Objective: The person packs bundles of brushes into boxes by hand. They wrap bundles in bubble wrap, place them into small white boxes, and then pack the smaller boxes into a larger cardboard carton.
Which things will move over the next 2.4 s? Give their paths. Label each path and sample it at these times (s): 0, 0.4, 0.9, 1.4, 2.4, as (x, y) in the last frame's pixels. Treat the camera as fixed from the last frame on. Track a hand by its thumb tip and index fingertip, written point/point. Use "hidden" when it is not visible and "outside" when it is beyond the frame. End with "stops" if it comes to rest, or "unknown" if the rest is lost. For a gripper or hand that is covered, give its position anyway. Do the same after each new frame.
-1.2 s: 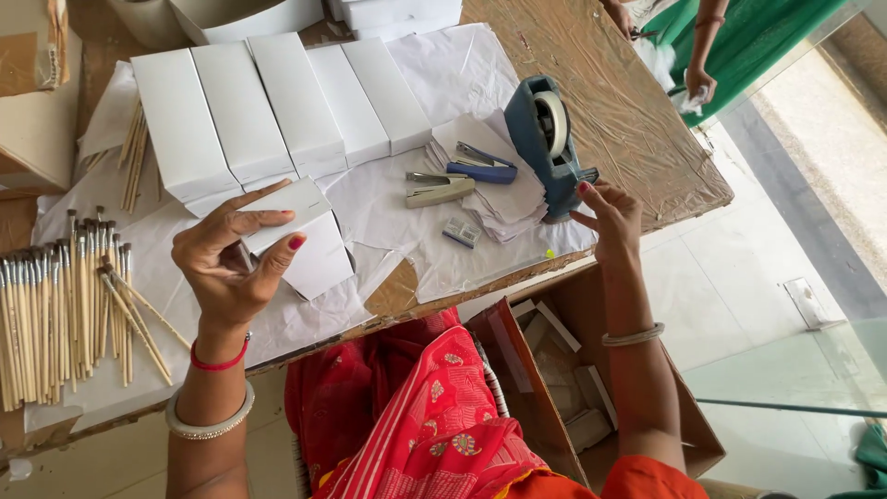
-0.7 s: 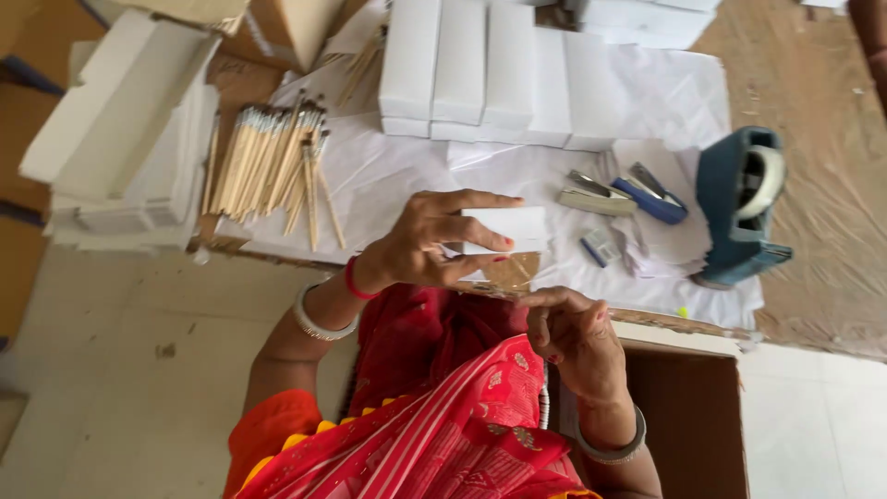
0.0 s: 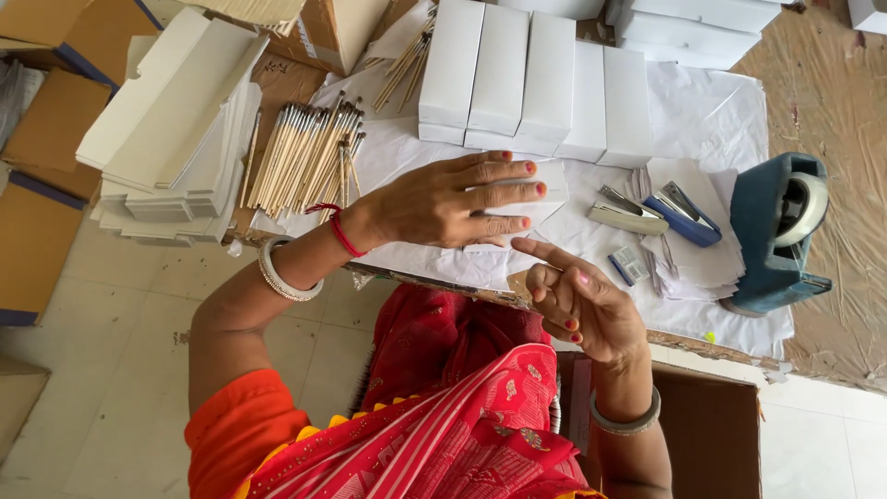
small white cardboard box: (518, 202) (529, 302) (649, 51) (605, 69) hidden
left hand: (499, 238)/(527, 222) (512, 292)/(535, 254) (497, 242)/(502, 216) (490, 243)/(493, 231) (596, 292)/(624, 313)
right hand: (590, 270)/(522, 247) (592, 296)/(551, 281) (669, 82)/(656, 80) (640, 110)/(654, 86) (529, 387)/(528, 387)

